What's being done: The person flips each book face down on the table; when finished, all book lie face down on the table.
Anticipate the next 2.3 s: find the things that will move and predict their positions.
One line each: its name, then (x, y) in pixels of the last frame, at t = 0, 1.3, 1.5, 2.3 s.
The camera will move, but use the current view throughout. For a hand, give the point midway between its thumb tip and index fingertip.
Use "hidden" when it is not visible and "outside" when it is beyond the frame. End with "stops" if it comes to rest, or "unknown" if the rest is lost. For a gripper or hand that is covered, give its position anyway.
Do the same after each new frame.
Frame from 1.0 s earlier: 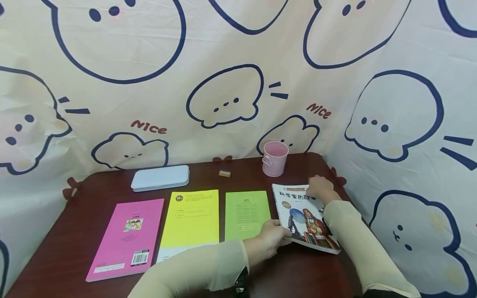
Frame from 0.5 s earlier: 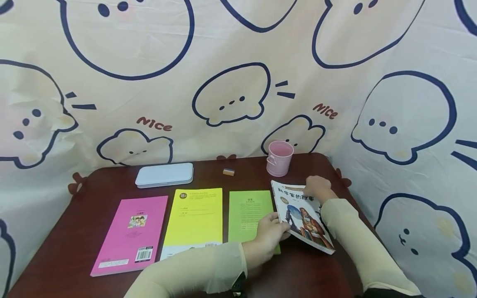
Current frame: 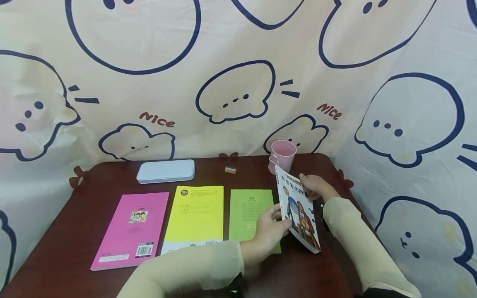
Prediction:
white illustrated book: (297, 210) (307, 193) (307, 194) hidden
left hand: (283, 212) (318, 218) (322, 221) unknown
right hand: (298, 183) (309, 162) (307, 174) unknown

